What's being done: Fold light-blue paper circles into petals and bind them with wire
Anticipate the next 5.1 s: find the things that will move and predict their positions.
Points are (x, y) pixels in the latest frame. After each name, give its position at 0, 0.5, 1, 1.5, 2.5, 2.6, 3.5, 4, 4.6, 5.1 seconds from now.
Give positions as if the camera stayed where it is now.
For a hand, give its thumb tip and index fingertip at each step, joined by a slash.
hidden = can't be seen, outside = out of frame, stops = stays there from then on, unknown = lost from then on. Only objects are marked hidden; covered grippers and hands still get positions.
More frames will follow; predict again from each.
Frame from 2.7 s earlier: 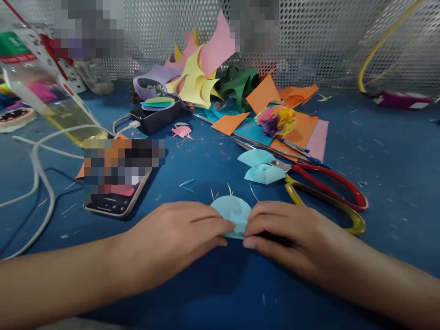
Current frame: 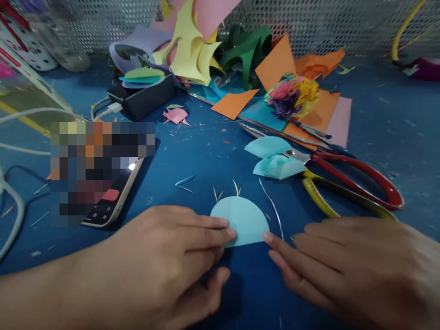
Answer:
light-blue paper circle: (240, 221) (238, 227) (275, 213) (314, 219) (291, 208) (297, 202) (325, 189) (276, 202) (283, 207) (284, 220)
left hand: (224, 263)/(229, 262) (240, 212)/(233, 191) (287, 213)/(285, 163) unknown
right hand: (283, 251)/(282, 260) (257, 243)/(254, 241) (320, 235)/(306, 244) (312, 229)/(337, 223) (299, 248)/(284, 153) (327, 228)/(311, 125) (343, 208)/(333, 213) (284, 254)/(262, 202) (308, 205)/(292, 180) (312, 220)/(320, 220)

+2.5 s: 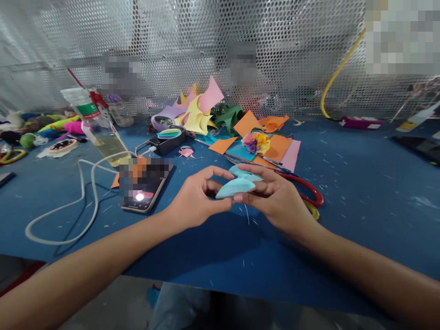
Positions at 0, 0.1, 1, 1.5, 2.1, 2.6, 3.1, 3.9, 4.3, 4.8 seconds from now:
light-blue paper circle: (235, 188) (237, 185) (241, 177) (229, 186) (231, 187) (230, 190) (229, 192) (233, 199) (233, 204) (230, 196)
left hand: (235, 200)/(232, 180) (238, 198)/(232, 179) (229, 176)/(227, 173) (231, 193)/(227, 193) (225, 176)/(211, 170) (232, 196)/(234, 179) (231, 196)/(237, 180) (231, 198)/(238, 178) (236, 196)/(239, 185) (239, 192)/(232, 191)
right hand: (233, 197)/(234, 168) (239, 188)/(243, 157) (244, 182)/(249, 188) (230, 202)/(226, 188) (241, 186)/(236, 178) (242, 191)/(240, 188) (241, 194)/(239, 193) (237, 196)/(237, 184) (238, 196)/(236, 186) (235, 198)/(230, 197)

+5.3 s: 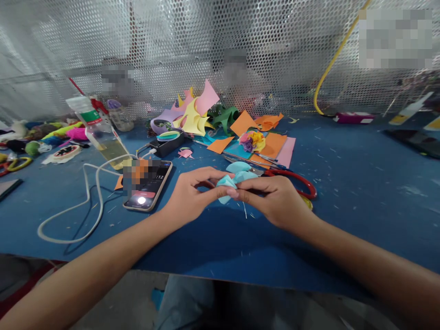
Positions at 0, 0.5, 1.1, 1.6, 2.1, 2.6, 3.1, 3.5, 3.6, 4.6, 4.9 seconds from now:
light-blue paper circle: (226, 188) (227, 192) (231, 195) (226, 190) (234, 183) (243, 190) (240, 189) (236, 189) (237, 191) (245, 176) (245, 176)
left hand: (234, 190)/(235, 182) (233, 187)/(231, 187) (234, 182)/(231, 190) (228, 178)/(231, 175) (237, 197)/(233, 169) (233, 191)/(234, 170) (234, 184)/(233, 183) (234, 185)/(234, 184) (234, 187)/(234, 184) (242, 184)/(243, 184) (242, 182)/(243, 184)
right hand: (231, 191)/(233, 200) (234, 191)/(232, 197) (229, 196)/(233, 199) (226, 212)/(225, 197) (231, 191)/(234, 188) (232, 192)/(231, 186) (235, 189)/(240, 207) (238, 184)/(240, 208) (236, 184)/(240, 205) (243, 176)/(243, 176) (244, 175)/(239, 174)

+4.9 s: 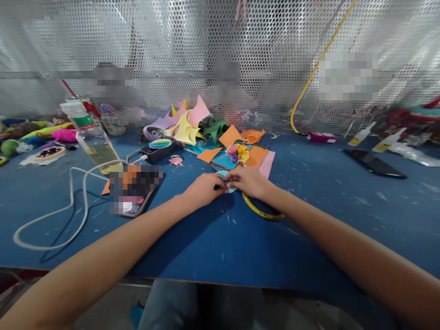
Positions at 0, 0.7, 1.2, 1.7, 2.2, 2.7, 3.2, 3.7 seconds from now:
light-blue paper circle: (230, 185) (232, 187) (231, 189) (228, 198) (230, 197) (231, 197) (227, 191) (229, 174)
left hand: (227, 190)/(228, 192) (228, 189)/(229, 193) (221, 190)/(228, 192) (215, 194)/(226, 202) (221, 200)/(227, 203) (223, 199)/(226, 203) (231, 195)/(227, 191) (228, 173)/(225, 164)
right hand: (230, 184)/(225, 183) (238, 184)/(232, 186) (238, 191)/(233, 188) (236, 199)/(231, 195) (242, 193)/(238, 197) (243, 197)/(242, 200) (233, 191)/(237, 192) (252, 196)/(257, 188)

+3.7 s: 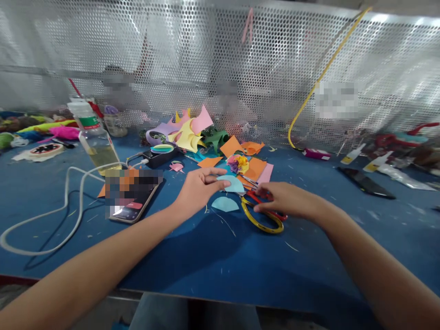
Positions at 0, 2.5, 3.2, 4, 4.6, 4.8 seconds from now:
light-blue paper circle: (232, 184) (222, 179) (230, 174) (236, 203) (228, 181) (221, 194)
left hand: (232, 183)/(228, 174) (224, 172)/(209, 186) (229, 173)/(226, 183) (235, 195)/(236, 204) (222, 184)/(221, 176) (223, 203)/(225, 188)
right hand: (253, 208)/(258, 200) (265, 225)/(245, 209) (251, 208)/(257, 209) (236, 204)/(235, 199) (227, 180)/(225, 179) (222, 190)/(224, 185)

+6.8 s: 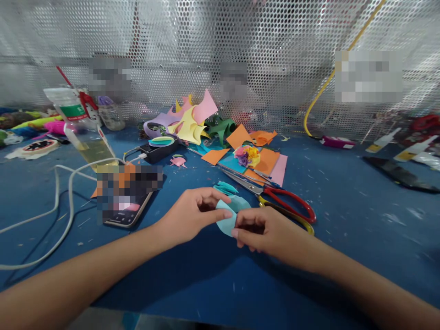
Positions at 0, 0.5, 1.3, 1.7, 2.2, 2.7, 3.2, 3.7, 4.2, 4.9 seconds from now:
light-blue paper circle: (226, 218) (229, 246) (230, 248) (230, 248) (231, 246) (230, 248) (228, 234) (231, 225) (230, 223) (234, 222)
left hand: (231, 212)/(230, 205) (228, 233)/(230, 238) (225, 237)/(226, 246) (224, 241)/(220, 250) (221, 241)/(220, 248) (227, 235)/(227, 237) (227, 222)/(228, 225) (230, 221)/(231, 223) stops
right hand: (234, 230)/(240, 240) (235, 232)/(234, 236) (239, 238)/(235, 242) (242, 241)/(237, 245) (245, 238)/(241, 241) (237, 238)/(237, 238) (238, 224)/(234, 228) (238, 222)/(233, 221) (234, 225)/(233, 228) (234, 223)/(234, 222)

